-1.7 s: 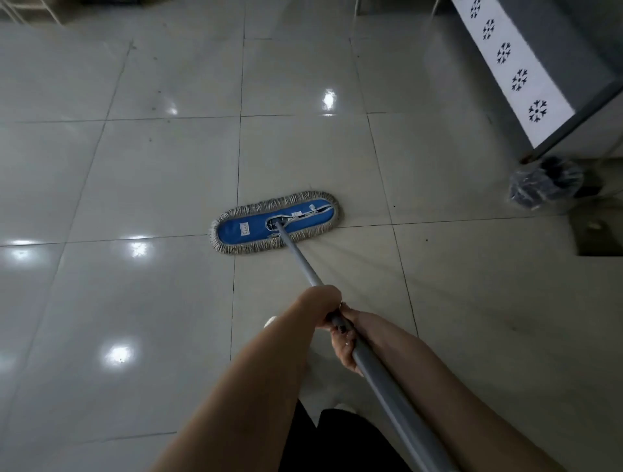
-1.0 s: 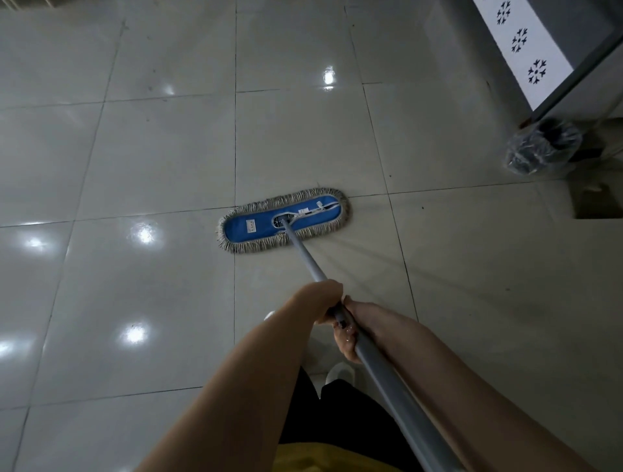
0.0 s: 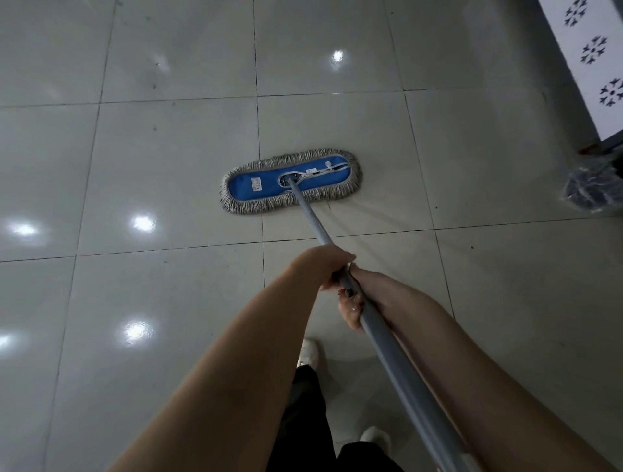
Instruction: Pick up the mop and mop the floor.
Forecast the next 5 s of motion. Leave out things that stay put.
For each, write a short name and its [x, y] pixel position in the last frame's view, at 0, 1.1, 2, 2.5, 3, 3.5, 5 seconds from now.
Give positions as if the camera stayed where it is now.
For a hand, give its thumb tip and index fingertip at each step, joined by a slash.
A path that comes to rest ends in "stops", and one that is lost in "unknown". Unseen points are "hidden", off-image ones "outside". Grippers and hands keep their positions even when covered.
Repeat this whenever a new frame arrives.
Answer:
blue flat mop with gray handle: [317, 226] [359, 439] [249, 338] [196, 250] [170, 137] [107, 66] outside
left hand: [353, 257]/[348, 265] [399, 434]/[400, 452] [301, 342]/[301, 355] [242, 252]/[246, 268] [209, 147]/[222, 165] [156, 90]/[155, 98] outside
right hand: [342, 260]/[331, 292] outside [281, 377]/[291, 432] [223, 274]/[230, 309] [188, 144]/[201, 170] [119, 72]/[118, 79] outside

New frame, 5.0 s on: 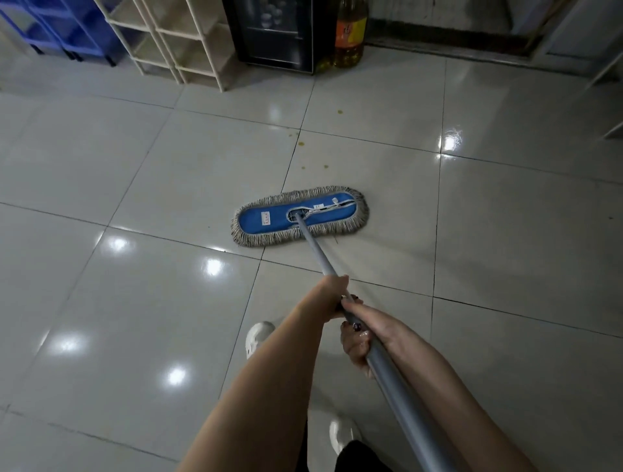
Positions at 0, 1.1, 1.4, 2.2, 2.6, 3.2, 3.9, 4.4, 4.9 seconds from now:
blue flat mop with gray handle: [321, 256] [237, 184] [228, 224] [233, 145] [231, 84] [278, 24] outside outside [327, 35]
left hand: [346, 276]/[346, 290] [262, 216]/[258, 226] [258, 260]/[252, 271] [260, 185]/[254, 195] [259, 127]/[251, 134] [295, 60]/[292, 71] [303, 18]/[299, 19] [309, 28]/[304, 28] [339, 76]/[336, 86]
right hand: [334, 301]/[357, 330] [230, 214]/[212, 237] [215, 263]/[199, 295] [222, 166]/[202, 178] [222, 91]/[188, 77] [275, 24]/[264, 20] outside outside [333, 41]/[327, 42]

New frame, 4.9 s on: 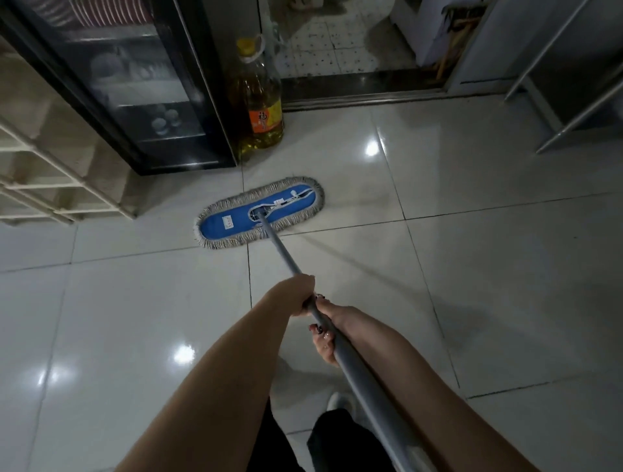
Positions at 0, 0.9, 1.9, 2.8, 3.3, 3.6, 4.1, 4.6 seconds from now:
blue flat mop with gray handle: [287, 256] outside outside outside outside hidden hidden hidden
left hand: [314, 280]/[315, 295] [392, 451]/outside outside outside outside outside unknown
right hand: [312, 298]/[314, 333] outside outside unknown

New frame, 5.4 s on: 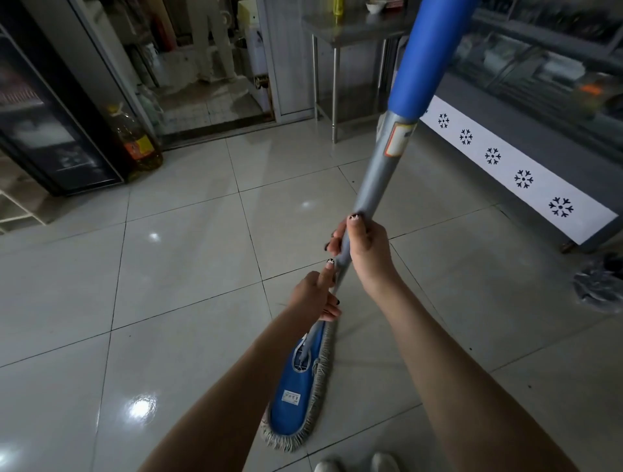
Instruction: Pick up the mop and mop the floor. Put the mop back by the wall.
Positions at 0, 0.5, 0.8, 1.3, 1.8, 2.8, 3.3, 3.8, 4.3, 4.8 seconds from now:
blue flat mop with gray handle: [341, 268] [371, 259] [443, 255] outside hidden hidden outside outside outside outside
left hand: [330, 261]/[334, 285] [345, 233]/[351, 250] [380, 212]/[383, 224] outside outside outside outside outside outside outside
right hand: [339, 212]/[337, 237] [403, 170]/[384, 206] [511, 135]/[471, 183] outside unknown

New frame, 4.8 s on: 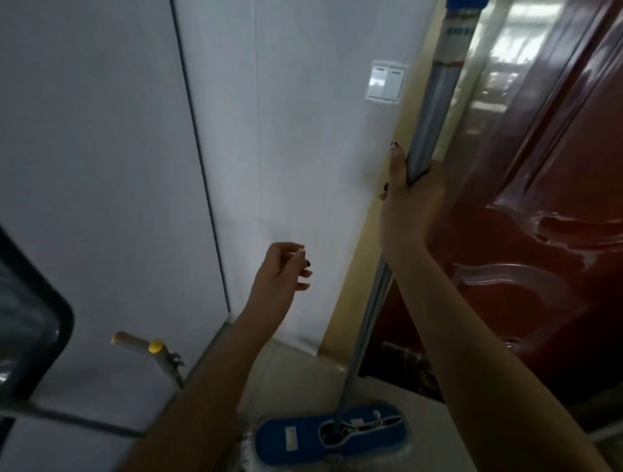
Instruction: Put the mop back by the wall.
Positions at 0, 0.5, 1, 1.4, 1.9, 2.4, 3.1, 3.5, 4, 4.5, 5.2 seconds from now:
blue flat mop with gray handle: [381, 280] [336, 233] [280, 227] [265, 230] [284, 227] [301, 229] [310, 237] [308, 240] [312, 242] [310, 233] [313, 235]
left hand: [298, 247]/[304, 246] [248, 202]/[252, 201] [234, 187]/[238, 185] [229, 193]/[232, 190] [251, 196]/[255, 193] [272, 192]/[275, 191] [292, 197]/[294, 196] [287, 203]/[290, 202] [280, 204]/[282, 201] [279, 200]/[282, 198] [285, 207]/[287, 204]
right hand: [393, 144]/[402, 173] [328, 102]/[339, 121] [269, 131]/[279, 141] [252, 143]/[262, 148] [280, 152]/[287, 157] [299, 171]/[301, 177] [316, 178]/[318, 192] [315, 178]/[318, 195] [319, 186]/[326, 198] [313, 184]/[322, 194] [320, 181]/[325, 193]

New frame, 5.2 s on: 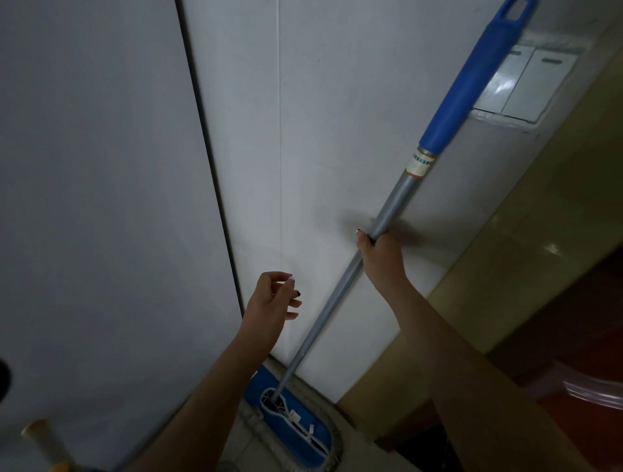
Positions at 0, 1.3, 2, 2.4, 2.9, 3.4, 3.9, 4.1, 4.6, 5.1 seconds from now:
blue flat mop with gray handle: [349, 276] [348, 279] [347, 291] [297, 398] stops
left hand: [289, 278]/[292, 276] [302, 276]/[304, 276] [288, 285]/[289, 285] [257, 303]/[256, 304] [92, 396]/[92, 386] outside outside outside outside outside
right hand: [359, 231]/[364, 248] [345, 228]/[354, 233] [341, 252]/[361, 245] [340, 276]/[375, 266] [172, 358]/[209, 328] outside/[61, 426] outside outside/[7, 442] [32, 458]/[43, 432] [32, 466]/[42, 446]

